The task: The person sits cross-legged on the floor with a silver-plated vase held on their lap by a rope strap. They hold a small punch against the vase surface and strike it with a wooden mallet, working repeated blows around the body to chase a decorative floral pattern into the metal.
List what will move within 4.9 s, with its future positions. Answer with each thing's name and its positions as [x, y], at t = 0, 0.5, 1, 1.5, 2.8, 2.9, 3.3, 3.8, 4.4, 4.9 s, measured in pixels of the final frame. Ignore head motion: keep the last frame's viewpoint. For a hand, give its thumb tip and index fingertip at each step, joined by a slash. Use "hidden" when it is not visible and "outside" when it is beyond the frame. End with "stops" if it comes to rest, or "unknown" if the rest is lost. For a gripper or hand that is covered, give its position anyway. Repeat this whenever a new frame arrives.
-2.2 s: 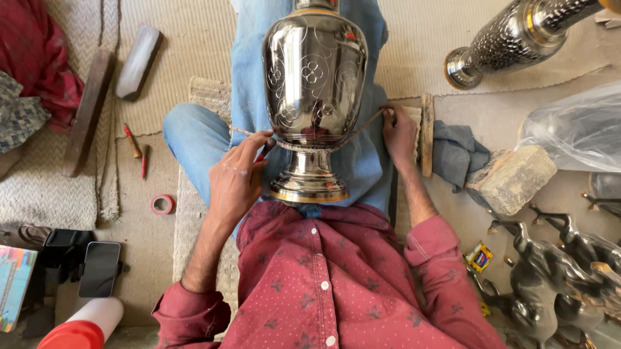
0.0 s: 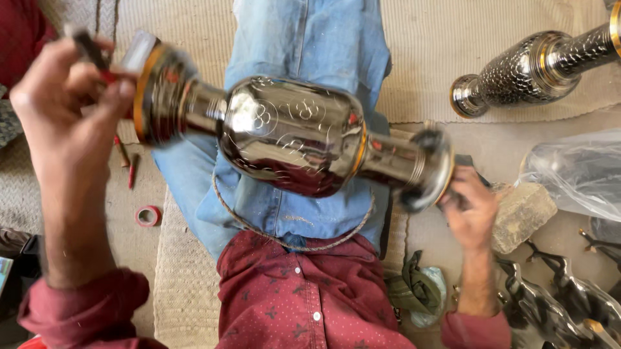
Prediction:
silver vase with floral engraving: [291, 136] [296, 138] [307, 95] [308, 98] [310, 85] [310, 85] [311, 90] [308, 96] stops
thin rope strap: [296, 248] [296, 248] [296, 248] [232, 211] [313, 166] [313, 160] [306, 169] [308, 177] stops
small metal punch with red band: [95, 58] [158, 146] [198, 202] [226, 240] [227, 207] [241, 240] [257, 255] [253, 259] [227, 262] [225, 228]
right hand: [433, 185]/[445, 180] [333, 259]/[331, 261] [309, 234]/[309, 231] [309, 228]/[308, 230] [405, 121]/[405, 113] [411, 109]/[409, 101] [398, 105]/[375, 93] [455, 233]/[497, 208] unknown

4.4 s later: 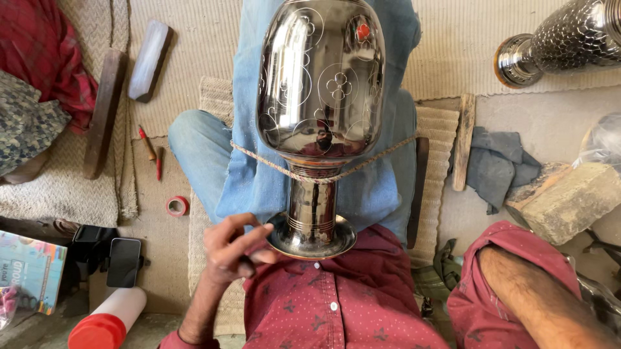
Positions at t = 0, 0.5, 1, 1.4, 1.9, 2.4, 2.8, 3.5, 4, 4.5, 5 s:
small metal punch with red band: [244, 264] [239, 229] [263, 251] [268, 212] [277, 140] [333, 98] [366, 107] [392, 133] [386, 133] [320, 126] [376, 126]
dark wooden mallet bar: [418, 192] [418, 192] [418, 192] [418, 192] [418, 192] [460, 163] [566, 164] [582, 169] [581, 129] [441, 95] [485, 111]
left hand: [274, 251]/[266, 224] [266, 208]/[269, 202] [304, 224]/[287, 228] [315, 231]/[293, 234] [278, 155]/[282, 133] [337, 125]/[340, 75] [364, 134]/[385, 72] [367, 161]/[425, 109] [363, 148]/[408, 106] [328, 125]/[304, 105] [356, 142]/[384, 97]

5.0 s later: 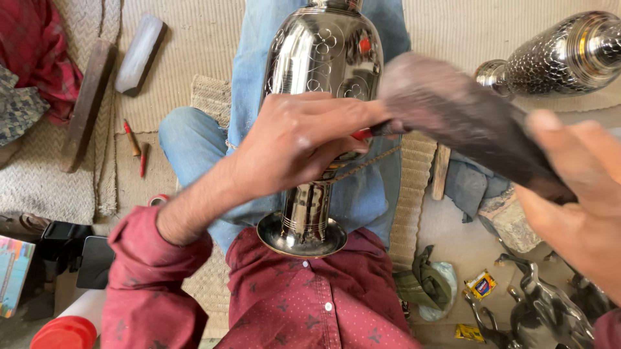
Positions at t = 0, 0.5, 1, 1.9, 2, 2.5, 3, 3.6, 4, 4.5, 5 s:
small metal punch with red band: [376, 131] [389, 147] [379, 139] hidden hidden hidden [351, 136] [393, 161] [388, 181] [410, 120] [403, 149]
dark wooden mallet bar: [471, 124] [549, 190] [469, 147] [396, 152] [406, 133] [407, 128] [490, 103] [496, 174] [442, 207] [477, 202] [522, 218]
left hand: [356, 145]/[387, 105] [366, 166]/[419, 126] [359, 154]/[393, 116] [303, 163]/[245, 145] [308, 150]/[269, 132] [317, 144]/[288, 126] [348, 147]/[352, 131] [363, 172]/[414, 145] [363, 192]/[428, 187] [386, 152]/[445, 107] [367, 164]/[443, 143]
right hand: [536, 182]/[549, 140] [486, 192]/[550, 183] [489, 176]/[533, 142] [475, 168]/[477, 124] [483, 166]/[486, 122] [486, 156]/[490, 113] [522, 162]/[530, 119] [468, 204]/[530, 186] [423, 214]/[473, 204] [415, 206]/[477, 201] [465, 210]/[580, 220]

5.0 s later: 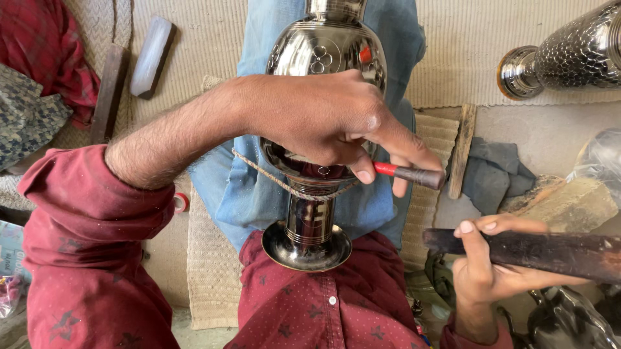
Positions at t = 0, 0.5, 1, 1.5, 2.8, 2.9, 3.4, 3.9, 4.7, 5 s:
small metal punch with red band: [403, 173] [396, 150] [331, 116] [305, 144] [358, 113] [367, 117] [394, 152] [379, 139] [352, 140] [354, 145]
dark wooden mallet bar: [529, 252] [548, 167] [491, 86] [422, 106] [499, 80] [501, 94] [486, 166] [480, 157] [479, 111] [478, 127]
left hand: [365, 186]/[445, 168] [375, 165]/[434, 126] [331, 133]/[324, 89] [318, 150]/[274, 128] [353, 139]/[358, 86] [358, 140]/[374, 88] [374, 171]/[419, 132] [361, 154]/[395, 117] [351, 149]/[349, 121] [354, 152]/[365, 123]
right hand: [477, 223]/[603, 243] [475, 197]/[519, 170] [526, 147]/[535, 94] [514, 143]/[506, 84] [557, 148]/[528, 79] [544, 151]/[548, 80] [486, 192]/[528, 174] [467, 197]/[520, 169] [530, 164]/[529, 123] [530, 171]/[523, 135]

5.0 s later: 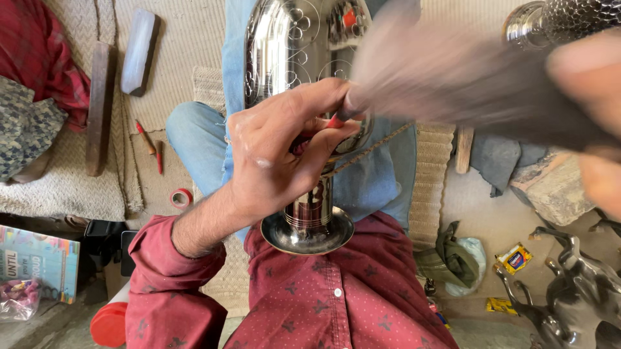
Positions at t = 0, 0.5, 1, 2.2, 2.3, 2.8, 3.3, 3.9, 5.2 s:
small metal punch with red band: [342, 114] [392, 133] [398, 168] [397, 175] [399, 169] [363, 145] [377, 171] [372, 195] [374, 110]
dark wooden mallet bar: [480, 87] [570, 147] [492, 188] [525, 229] [529, 229] [516, 169] [531, 215] [511, 276] [546, 181]
left hand: [344, 124]/[350, 86] [368, 152]/[409, 112] [368, 177]/[435, 158] [364, 174]/[434, 183] [364, 171]/[439, 174] [347, 169]/[383, 119] [345, 182]/[406, 176] [345, 193]/[403, 212] [350, 134]/[386, 83]
right hand: [539, 130]/[530, 90] [507, 175]/[528, 172] [447, 191]/[475, 191] [445, 192]/[496, 192] [444, 194]/[469, 194] [460, 190]/[541, 178] [454, 196]/[513, 199] [461, 199]/[479, 215] [526, 168]/[558, 171]

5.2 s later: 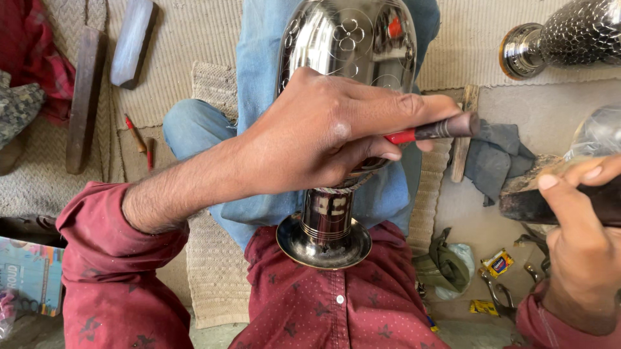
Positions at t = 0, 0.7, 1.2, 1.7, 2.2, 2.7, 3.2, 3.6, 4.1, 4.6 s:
thin rope strap: [334, 191] [334, 191] [334, 191] [334, 191] [334, 191] [342, 202] [328, 196] [324, 218] [321, 224] [338, 247]
small metal punch with red band: [427, 131] [377, 116] [342, 139] [340, 162] [338, 179] [295, 177] [283, 178] [235, 198] [238, 206] [249, 204]
dark wooden mallet bar: [568, 202] [606, 96] [455, 93] [442, 113] [509, 209] [420, 139] [415, 145] [453, 176] [445, 187] [545, 264]
left hand: [393, 152]/[449, 105] [360, 132]/[385, 87] [347, 137]/[343, 105] [331, 147]/[298, 126] [342, 199]/[340, 161] [286, 188]/[293, 168] [271, 192]/[280, 172] [230, 203]/[235, 186] [233, 216]/[240, 198] [255, 210]/[249, 193]
right hand: [547, 188]/[580, 193] [565, 135]/[575, 138] [568, 137]/[550, 105] [576, 146]/[504, 86] [401, 192]/[485, 163] [374, 205]/[389, 165] [376, 193]/[393, 163] [423, 192]/[444, 176] [418, 190]/[435, 163] [438, 227]/[504, 218]

